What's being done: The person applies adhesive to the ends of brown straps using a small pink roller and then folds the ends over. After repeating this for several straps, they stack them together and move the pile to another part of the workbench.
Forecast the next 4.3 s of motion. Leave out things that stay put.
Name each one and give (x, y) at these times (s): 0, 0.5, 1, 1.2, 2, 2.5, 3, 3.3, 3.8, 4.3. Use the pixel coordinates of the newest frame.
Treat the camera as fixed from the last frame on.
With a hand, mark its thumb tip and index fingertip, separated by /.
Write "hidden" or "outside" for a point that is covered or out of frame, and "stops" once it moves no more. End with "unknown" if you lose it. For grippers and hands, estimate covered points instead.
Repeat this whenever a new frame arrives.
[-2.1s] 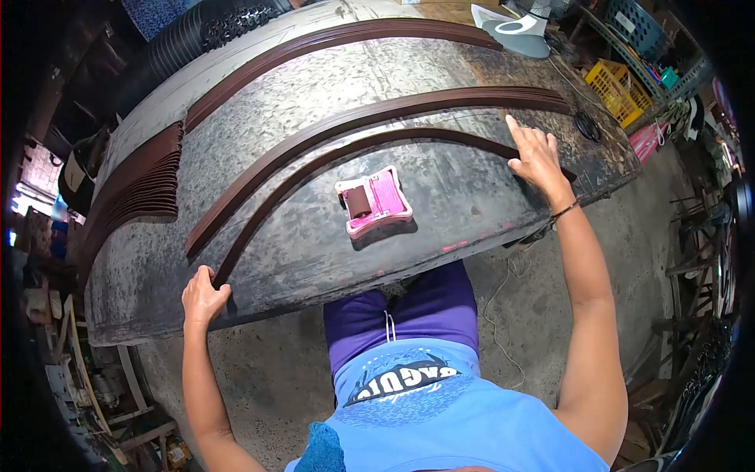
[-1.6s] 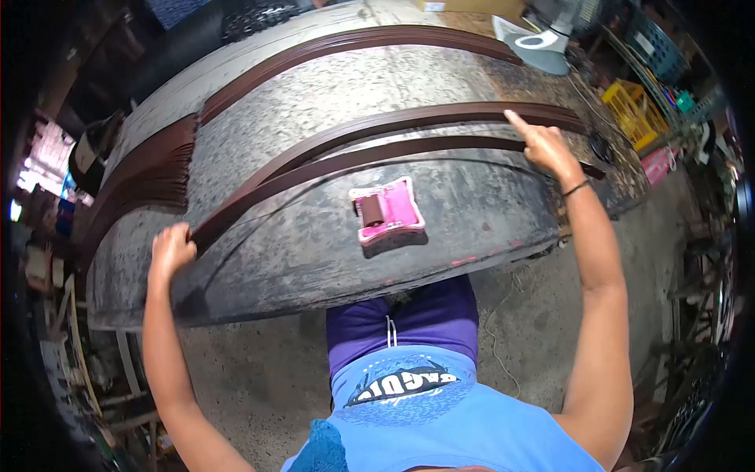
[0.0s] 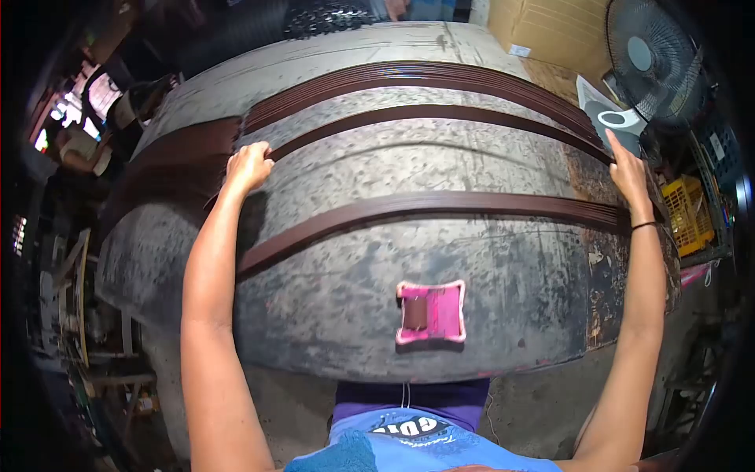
long brown strap: (425, 112) (431, 87) (432, 84) (436, 85) (451, 86) (451, 85) (423, 84) (399, 86) (391, 89) (386, 83)
left hand: (271, 162)/(267, 157) (299, 121)/(294, 117) (302, 116)/(298, 111) (304, 117)/(298, 113) (302, 119)/(293, 118) (300, 121)/(291, 118) (298, 122)/(290, 117) (297, 120)/(290, 114) (294, 117)/(289, 112) (295, 114)/(288, 105)
right hand: (619, 164)/(608, 127) (573, 132)/(565, 101) (563, 128)/(555, 99) (561, 126)/(554, 98) (568, 130)/(560, 103) (554, 135)/(555, 120) (544, 134)/(551, 126) (546, 136)/(552, 126) (540, 135)/(544, 127) (381, 104)/(385, 93)

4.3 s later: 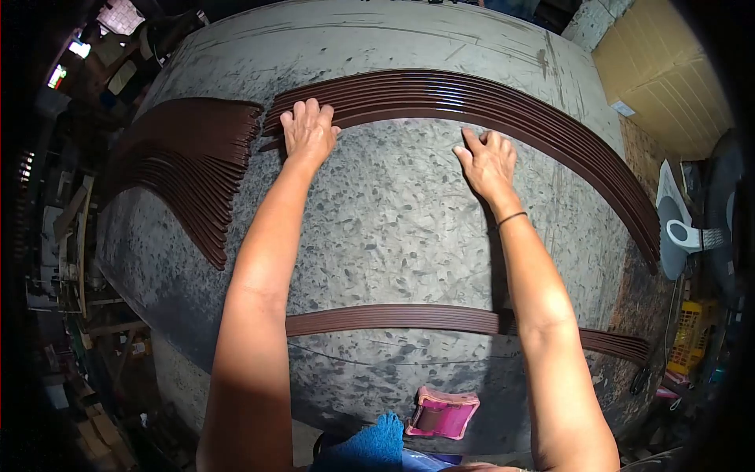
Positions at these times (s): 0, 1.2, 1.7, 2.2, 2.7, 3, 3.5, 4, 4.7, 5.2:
long brown strap: (472, 117) (527, 137) (559, 156) (558, 156) (552, 152) (548, 153) (510, 112) stops
left hand: (337, 129)/(328, 114) (374, 158)/(363, 144) (595, 224)/(593, 202) (599, 215)/(593, 186) (600, 214)/(594, 185) (600, 215)/(594, 185) (592, 209)/(583, 180) (568, 189)/(553, 159) (396, 307)/(388, 285) (359, 352)/(348, 334)
right hand: (460, 152)/(467, 133) (554, 205)/(565, 185) (623, 254)/(635, 246) (625, 249)/(639, 245) stops

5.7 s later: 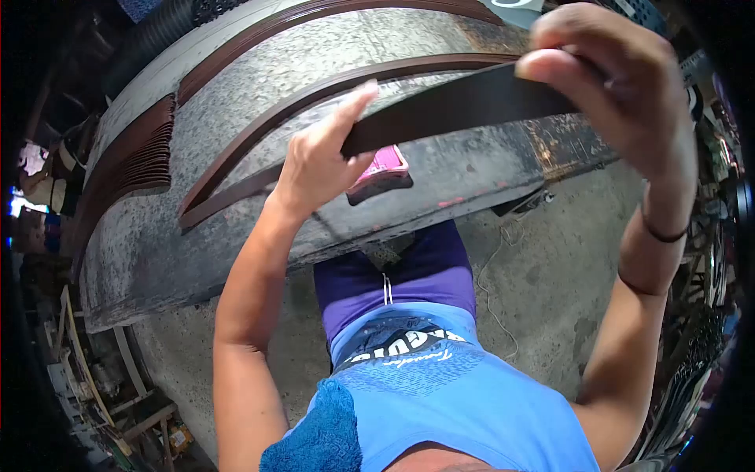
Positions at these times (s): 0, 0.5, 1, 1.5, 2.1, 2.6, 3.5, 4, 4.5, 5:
long brown strap: (383, 127) (391, 227) (425, 194) (394, 202) (445, 190) (411, 215) (403, 219) (406, 212) (423, 201) (385, 209)
left hand: (377, 157)/(360, 92) (255, 277)/(235, 235) (242, 265)/(226, 242) (238, 264)/(226, 240) (439, 201)/(451, 168) (546, 144)/(562, 115) (545, 138)/(556, 129) (548, 145)/(563, 130) (583, 174)/(586, 128) (462, 215)/(467, 178)
right hand: (539, 62)/(554, 43) (464, 186)/(473, 163) (577, 158)/(586, 152) (495, 199)/(499, 177) (569, 156)/(590, 141) (562, 145)/(577, 126) (584, 134)/(584, 125) (608, 140)/(616, 145) (594, 145)/(591, 125) (573, 149)/(580, 136)

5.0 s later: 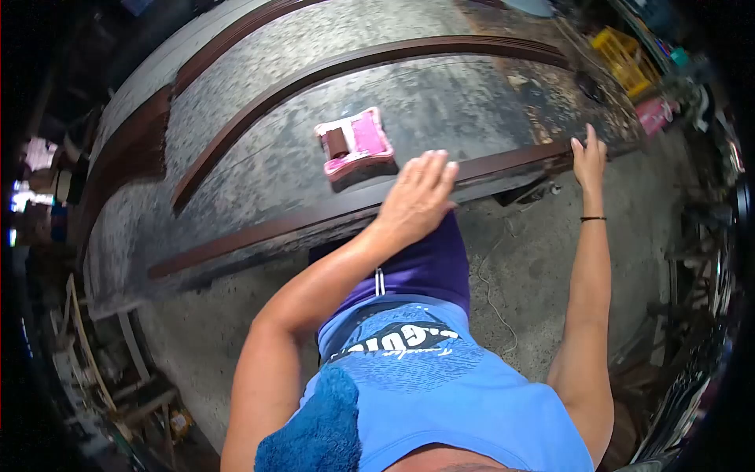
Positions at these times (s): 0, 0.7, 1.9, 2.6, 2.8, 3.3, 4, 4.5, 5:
long brown strap: (372, 197) (297, 222) (440, 174) (469, 170) (472, 162) (482, 161) (489, 126) (458, 25) (451, 33)
left hand: (451, 205)/(455, 165) (214, 260)/(196, 241) (270, 242)/(257, 224) (340, 232)/(333, 198) (307, 217)/(293, 187) (299, 187)/(266, 160) (305, 160)/(296, 145) (333, 131)/(333, 120) (338, 133)/(336, 124)
right hand: (577, 139)/(584, 125) (471, 176)/(477, 145) (459, 197)/(478, 160) (408, 207)/(396, 179) (422, 191)/(415, 158) (405, 179)/(400, 145) (412, 123)/(398, 95) (330, 65)/(320, 61) (320, 79)/(317, 76)

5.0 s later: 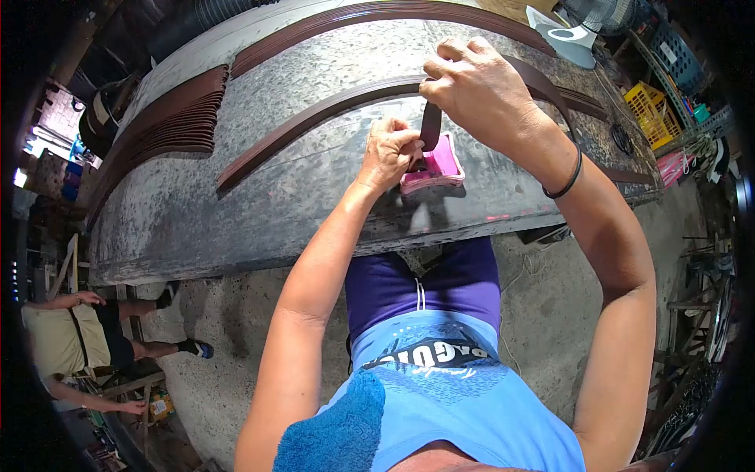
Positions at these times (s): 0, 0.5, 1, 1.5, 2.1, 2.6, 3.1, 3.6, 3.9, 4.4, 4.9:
long brown strap: (545, 85) (544, 85) (545, 81) (557, 86) (576, 107) (595, 108) (586, 104) (541, 91) (521, 92) (505, 110) (482, 150)
left hand: (420, 148)/(420, 140) (411, 149)/(411, 140) (409, 148)/(410, 138) (415, 145)/(416, 138) (401, 151)/(400, 145) (427, 144)/(426, 138) (405, 150)/(406, 145) (361, 161)/(361, 155) (386, 162)/(380, 149) (383, 156)/(379, 153) (318, 165)/(312, 161)
right hand: (443, 96)/(440, 92) (437, 95)/(434, 91) (438, 91)/(438, 89) (469, 92)/(465, 90) (486, 123)/(477, 121) (510, 114)/(501, 109) (491, 132)/(484, 128) (446, 148)/(437, 143) (427, 154)/(416, 145) (433, 157)/(413, 139) (441, 156)/(420, 139)

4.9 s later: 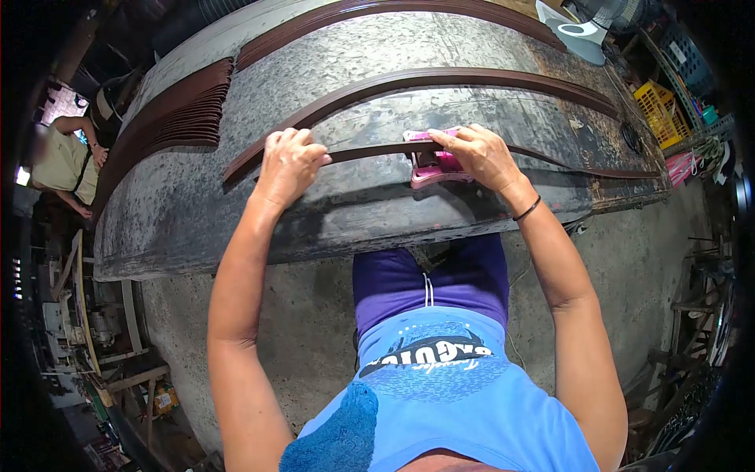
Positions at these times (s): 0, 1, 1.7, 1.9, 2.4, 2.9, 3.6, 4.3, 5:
long brown strap: (495, 146) (358, 153) (262, 203) (246, 217) (221, 235) (205, 228) (569, 97) (648, 137) (647, 139)
left hand: (327, 159)/(320, 155) (174, 207)/(171, 205) (111, 298)/(107, 300) (101, 323)/(98, 324) (90, 367)/(90, 370) (76, 383)/(75, 389) (343, 134)/(336, 126) (505, 125)/(498, 118) (497, 129)/(492, 122)
right hand: (453, 151)/(432, 133) (463, 148)/(441, 130) (457, 142)/(432, 126) (444, 138)/(430, 131) (394, 144)/(400, 140) (401, 131)/(406, 129) (729, 236)/(731, 235) unknown

